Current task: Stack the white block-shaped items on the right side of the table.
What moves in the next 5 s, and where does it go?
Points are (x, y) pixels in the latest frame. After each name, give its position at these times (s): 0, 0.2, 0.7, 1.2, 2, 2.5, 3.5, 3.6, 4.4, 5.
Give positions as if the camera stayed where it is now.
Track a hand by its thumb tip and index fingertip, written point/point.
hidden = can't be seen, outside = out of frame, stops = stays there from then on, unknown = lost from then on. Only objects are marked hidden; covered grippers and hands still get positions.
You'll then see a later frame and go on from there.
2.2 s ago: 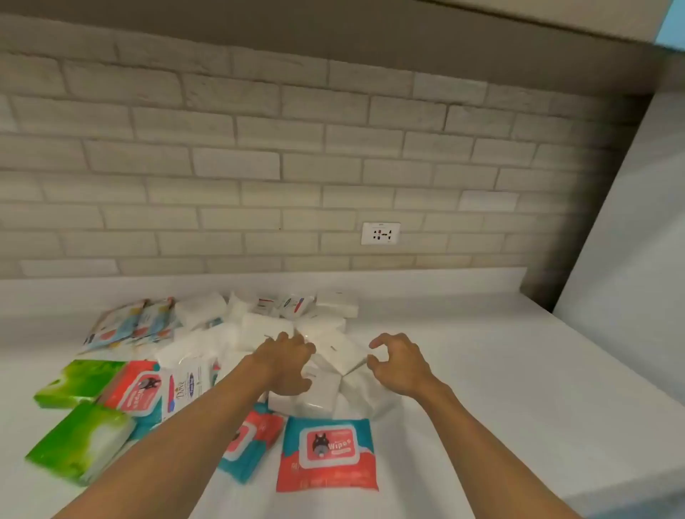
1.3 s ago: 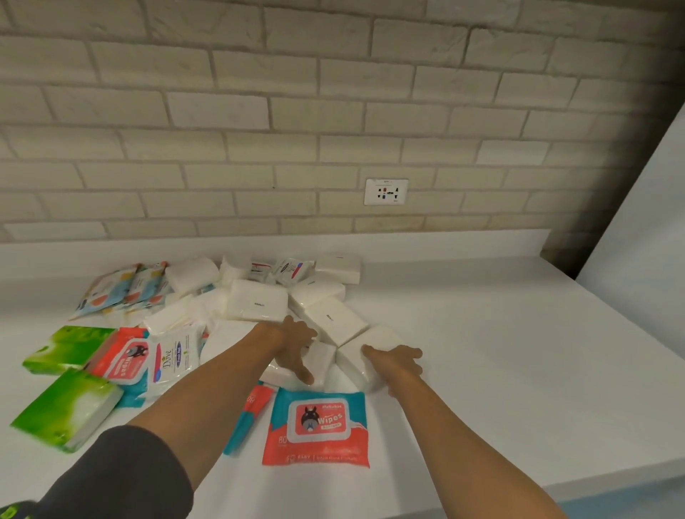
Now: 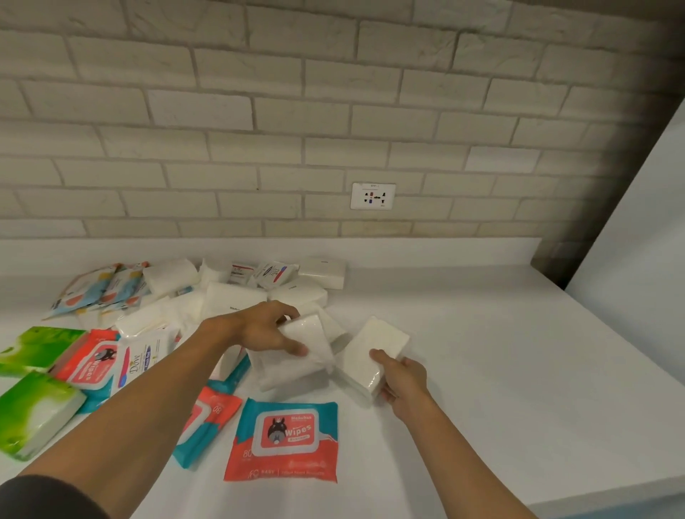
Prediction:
white wrapped tissue block: (292, 352) (316, 331) (363, 300) (426, 283) (502, 263) (506, 263) (507, 273) (507, 272) (503, 269) (503, 269)
white wrapped tissue block: (371, 354) (388, 341) (431, 309) (491, 291) (551, 267) (541, 263) (530, 267) stops
left hand: (308, 351)/(303, 328) (329, 322)/(325, 312) (365, 286)/(369, 292) (426, 271)/(424, 279) (498, 253)/(491, 266) (501, 253)/(495, 268) (497, 264)/(481, 273) (496, 263)/(481, 272) (500, 258)/(484, 257) (468, 265)/(452, 253)
right hand: (368, 354)/(379, 357) (387, 339)/(400, 343) (431, 306)/(453, 311) (492, 289)/(512, 294) (551, 263)/(561, 265) (538, 259)/(541, 260) (538, 260)/(537, 254) (539, 259)/(536, 254) (541, 250)/(537, 243) (503, 257)/(493, 248)

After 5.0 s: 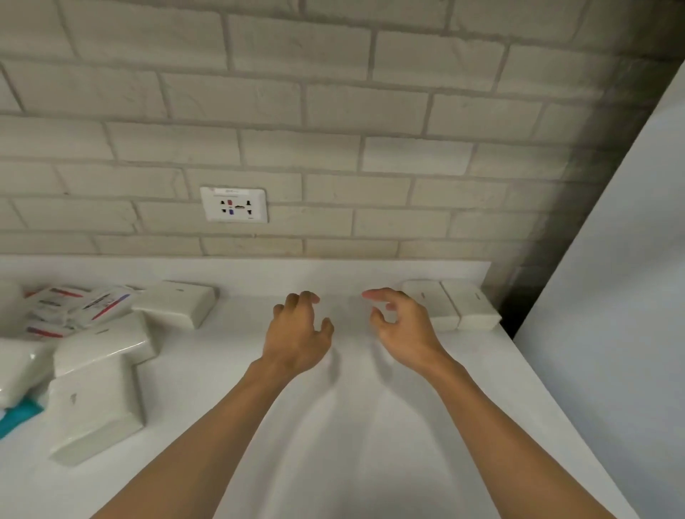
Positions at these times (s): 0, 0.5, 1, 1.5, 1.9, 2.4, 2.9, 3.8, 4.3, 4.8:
white wrapped tissue block: (104, 342) (104, 342) (130, 345) (132, 350) (131, 353) (134, 357) (147, 347) (332, 310) (403, 292) (421, 292)
white wrapped tissue block: (94, 408) (94, 408) (85, 426) (84, 416) (95, 433) (121, 428) (169, 398) (409, 334) (479, 297) (471, 287)
left hand: (327, 316)/(314, 294) (138, 366)/(139, 339) (76, 361)/(86, 332) (93, 344)/(96, 334) (101, 352)/(97, 336) (108, 373)/(107, 326) (112, 345)/(112, 316) (321, 291)/(308, 292) (403, 280)/(393, 291) (421, 278)/(405, 295)
right hand: (373, 308)/(362, 293) (173, 375)/(166, 361) (70, 399)/(109, 374) (32, 422)/(114, 387) (44, 445)/(131, 401) (80, 434)/(157, 395) (147, 405)/(193, 386) (408, 332)/(441, 328) (479, 287)/(497, 290) (470, 281)/(473, 285)

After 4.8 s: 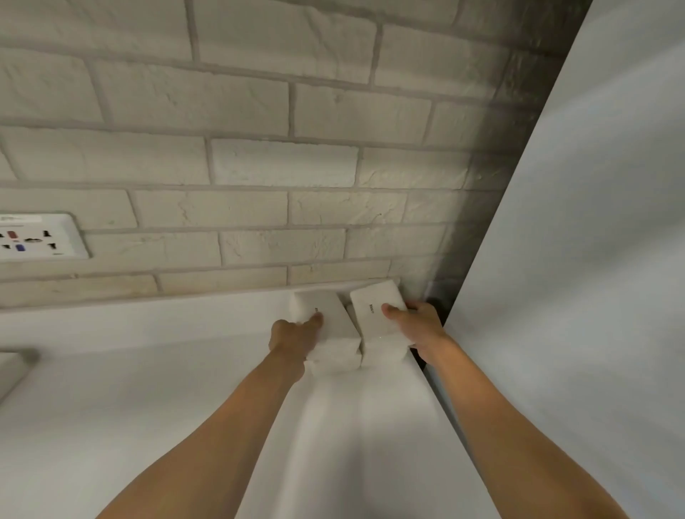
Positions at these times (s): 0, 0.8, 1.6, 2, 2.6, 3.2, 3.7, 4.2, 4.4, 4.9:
white wrapped tissue block: (10, 372) (10, 372) (10, 372) (10, 372) (10, 372) (10, 372) (10, 372) outside (7, 367) (29, 368)
left hand: (322, 310)/(307, 330) (320, 312)/(310, 328) (325, 311)/(319, 319) (309, 316)/(290, 315) (161, 374)/(152, 343) outside outside outside outside outside
right hand: (379, 308)/(385, 310) (380, 305)/(385, 310) (383, 305)/(385, 309) (387, 297)/(391, 287) (218, 355)/(213, 335) outside outside outside outside outside

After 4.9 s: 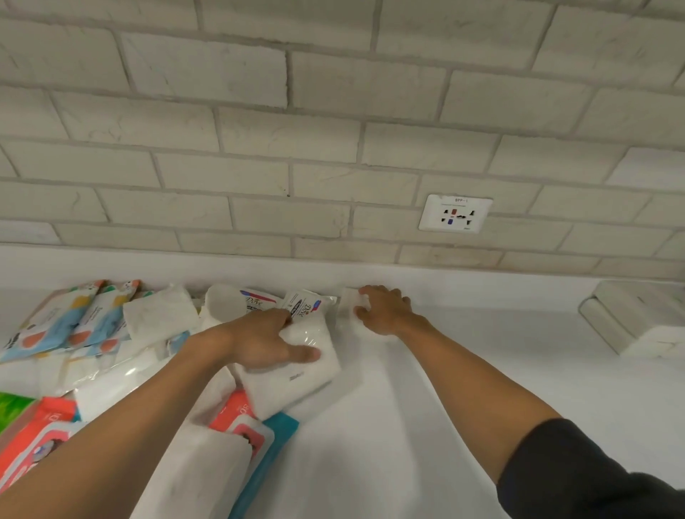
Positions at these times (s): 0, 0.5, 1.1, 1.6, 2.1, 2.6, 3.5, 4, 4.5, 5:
white wrapped tissue block: (291, 367) (311, 350) (330, 349) (449, 344) (649, 334) outside (668, 296) (660, 297) (662, 295) (649, 292)
white wrapped tissue block: (359, 310) (372, 342) (399, 362) (516, 354) outside outside (672, 296) (674, 298) outside outside
left hand: (320, 352)/(293, 334) (334, 322)/(309, 330) (329, 318)/(324, 333) (451, 319)/(432, 325) (650, 313)/(633, 318) (683, 292)/(657, 294) (660, 285)/(645, 296) (657, 284)/(635, 295) (664, 282)/(611, 285) (665, 305)/(629, 292)
right hand: (357, 308)/(362, 292) (342, 337)/(365, 305) (401, 360)/(419, 336) (544, 355)/(558, 335) outside outside outside outside outside outside

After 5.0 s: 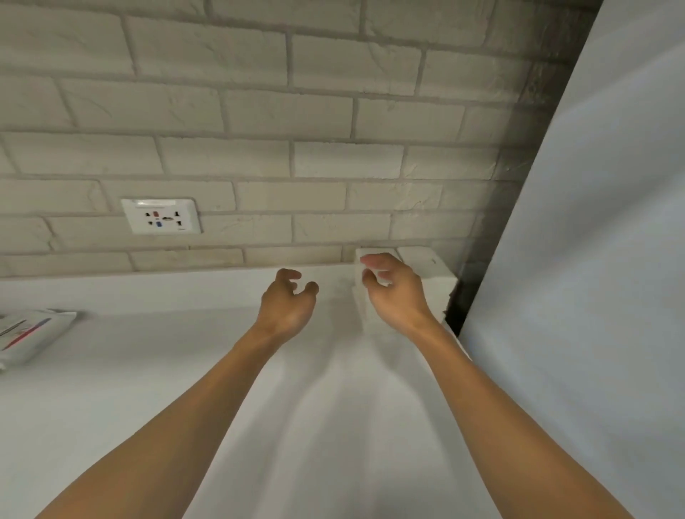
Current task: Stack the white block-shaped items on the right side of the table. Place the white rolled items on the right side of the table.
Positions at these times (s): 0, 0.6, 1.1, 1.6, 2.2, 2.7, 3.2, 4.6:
white paper roll: outside outside outside outside outside outside outside (245, 358)
white paper roll: outside outside outside outside outside outside outside (151, 340)
left hand: (310, 281)/(300, 273) (44, 358)/(49, 334) outside outside outside outside outside (159, 341)/(145, 318)
right hand: (366, 269)/(360, 257) (92, 361)/(67, 355) outside outside outside outside outside (235, 355)/(282, 336)

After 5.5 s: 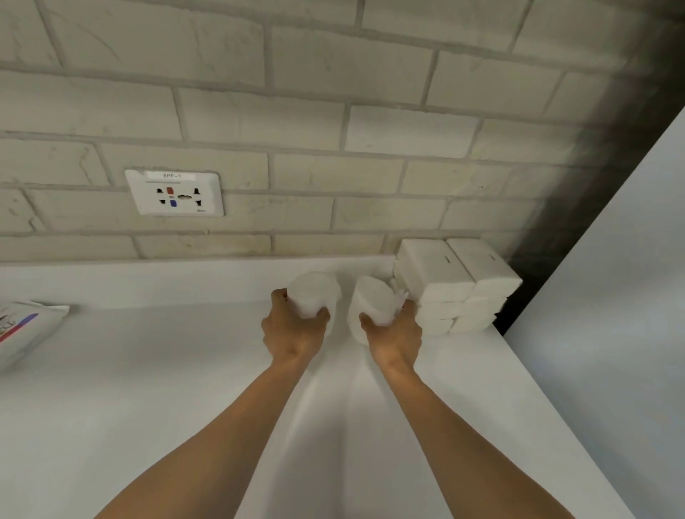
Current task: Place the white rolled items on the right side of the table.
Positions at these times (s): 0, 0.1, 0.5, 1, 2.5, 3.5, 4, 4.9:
white paper roll: (374, 307) (374, 305) (376, 294) (367, 288) (376, 291) stops
white paper roll: (314, 300) (316, 299) (336, 295) (333, 290) (340, 297) stops
left hand: (327, 307)/(292, 294) (333, 305)/(296, 294) (360, 312)/(316, 291) (344, 313)/(316, 291) (81, 359)/(56, 321) outside outside outside
right hand: (361, 311)/(399, 299) (362, 310)/(401, 298) (360, 305)/(391, 298) (364, 301)/(376, 294) (120, 385)/(119, 375) outside outside outside

